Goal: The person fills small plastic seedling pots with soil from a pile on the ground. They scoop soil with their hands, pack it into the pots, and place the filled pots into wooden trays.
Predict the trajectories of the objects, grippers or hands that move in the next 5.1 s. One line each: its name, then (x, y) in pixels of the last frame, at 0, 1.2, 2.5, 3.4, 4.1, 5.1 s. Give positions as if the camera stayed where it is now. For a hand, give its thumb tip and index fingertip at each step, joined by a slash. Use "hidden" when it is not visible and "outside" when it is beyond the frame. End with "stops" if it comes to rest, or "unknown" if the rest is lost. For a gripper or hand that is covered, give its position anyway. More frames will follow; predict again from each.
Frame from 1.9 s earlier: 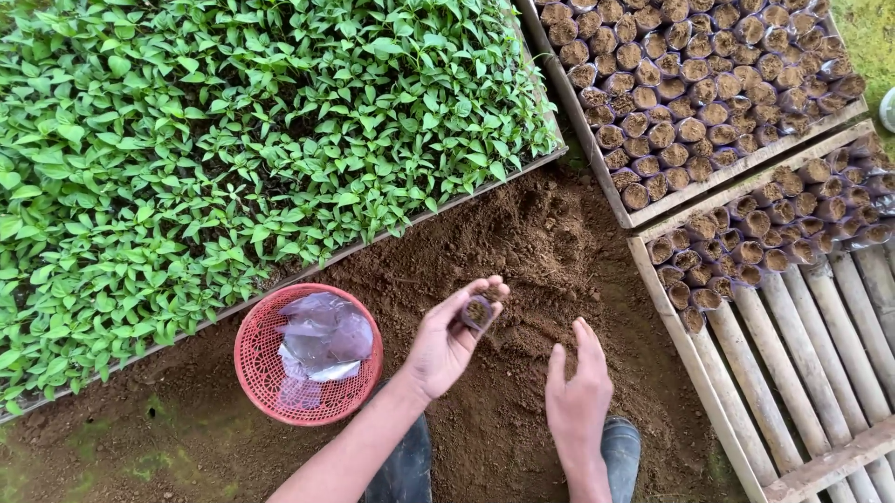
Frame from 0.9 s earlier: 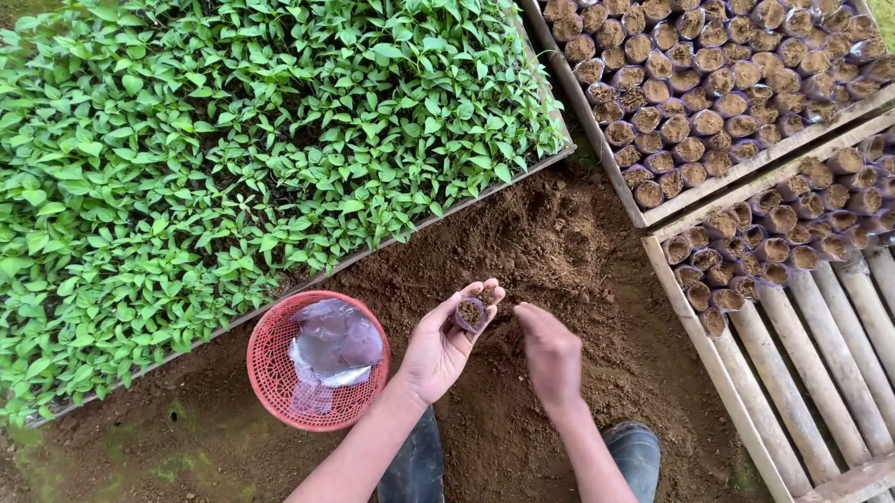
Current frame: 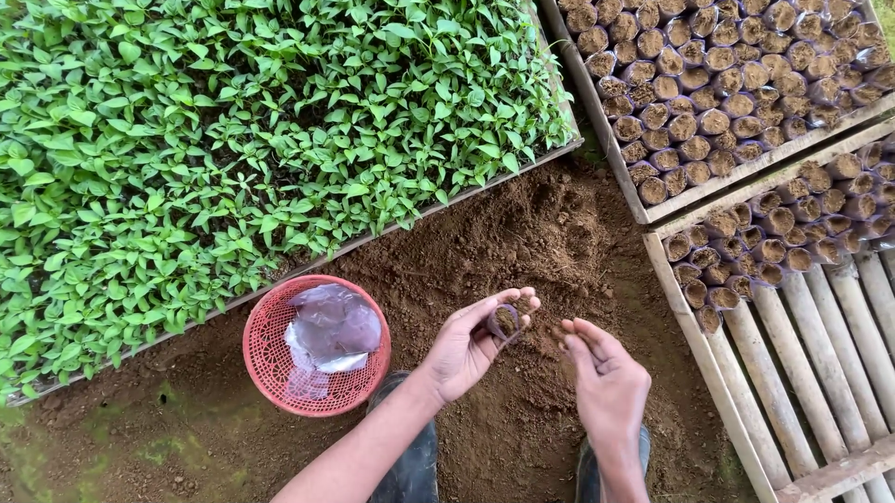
small purple plastic seedling pot: (503, 321) (482, 307) (503, 325) (466, 297) (486, 312) (478, 316)
left hand: (499, 302)/(521, 294) (474, 287)/(495, 277) (500, 307)/(522, 292) (460, 277)/(478, 267) (482, 290)/(500, 278) (473, 293)/(493, 286)
right hand: (569, 345)/(575, 321) (523, 316)/(522, 300) (496, 357)/(512, 322) (553, 331)/(565, 308) (551, 319)/(541, 308) (554, 343)/(573, 322)

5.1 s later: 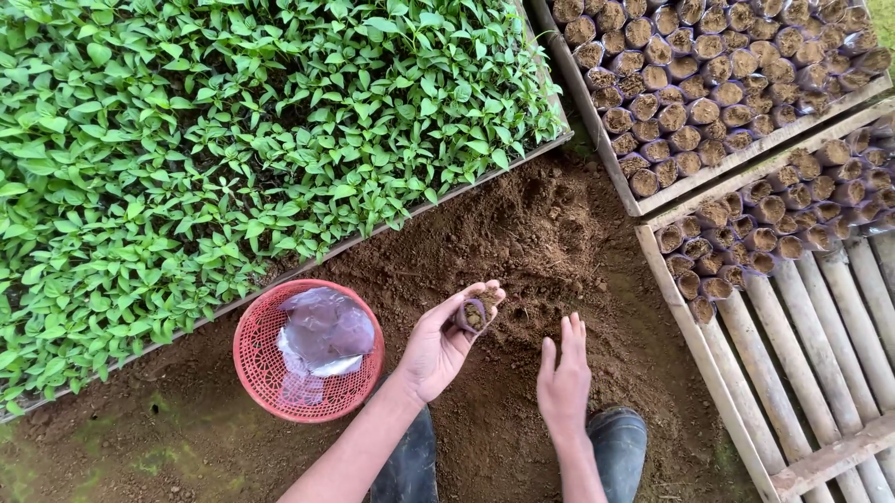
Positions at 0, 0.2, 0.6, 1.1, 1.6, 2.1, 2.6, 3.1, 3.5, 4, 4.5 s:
small purple plastic seedling pot: (471, 316) (455, 320) (440, 319) (452, 320) (478, 325) (484, 328) (482, 323) (473, 320) (458, 314) (461, 319) (464, 321)
left hand: (465, 292)/(485, 284) (449, 297)/(467, 287) (431, 298)/(449, 285) (442, 299)/(462, 287) (472, 308)/(492, 291) (478, 311)/(498, 293) (476, 307)/(499, 293) (467, 296)/(491, 289) (451, 288)/(470, 278) (454, 295)/(473, 286) (456, 297)/(477, 288)
right hand: (548, 339)/(568, 317) (528, 328)/(537, 307) (463, 381)/(466, 342) (506, 319)/(488, 301) (494, 350)/(509, 323) (479, 357)/(490, 329) (479, 366)/(491, 324) (544, 345)/(571, 316) (558, 322)/(577, 296) (570, 297)/(581, 284) (582, 318)/(581, 309)

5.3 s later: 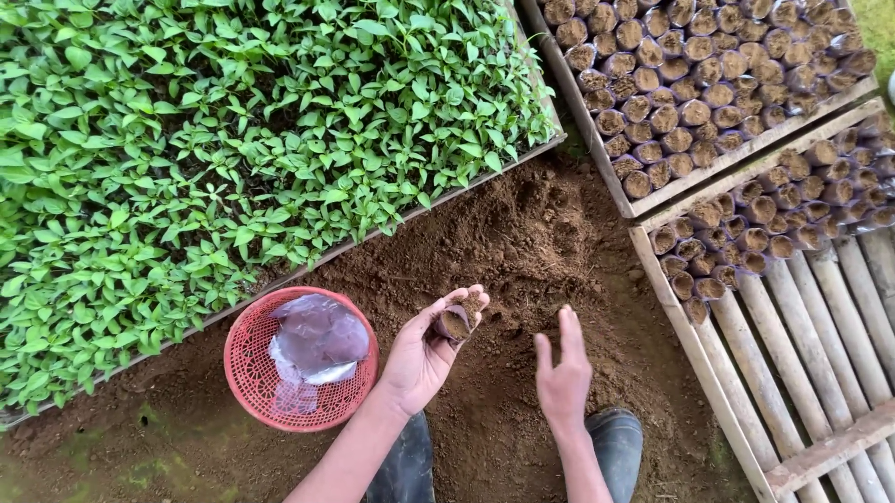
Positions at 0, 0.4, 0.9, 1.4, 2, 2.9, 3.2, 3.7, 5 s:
small purple plastic seedling pot: (452, 324) (460, 327) (484, 336) (480, 336) (475, 330) (456, 323) (459, 323) (474, 326) (485, 337)
left hand: (442, 301)/(466, 290) (452, 304)/(475, 294) (477, 314)/(499, 302) (474, 315)/(496, 304) (475, 312)/(494, 302) (447, 298)/(470, 293) (451, 296)/(474, 292) (468, 301)/(493, 297) (480, 312)/(500, 306)
right hand: (540, 336)/(561, 308) (550, 320)/(556, 304) (491, 359)/(506, 332) (472, 377)/(480, 331) (480, 377)/(489, 335) (575, 253)/(572, 233) (562, 280)/(559, 262) (581, 317)/(577, 298) (520, 362)/(520, 334)

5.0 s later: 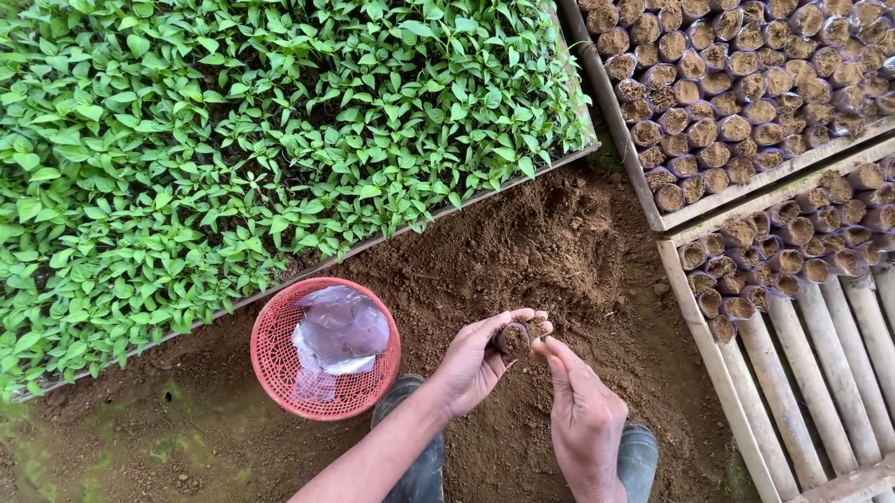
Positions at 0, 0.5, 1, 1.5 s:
right hand: (546, 367)/(548, 339) (499, 380)/(508, 332) (513, 373)/(538, 323) (501, 379)/(527, 322)

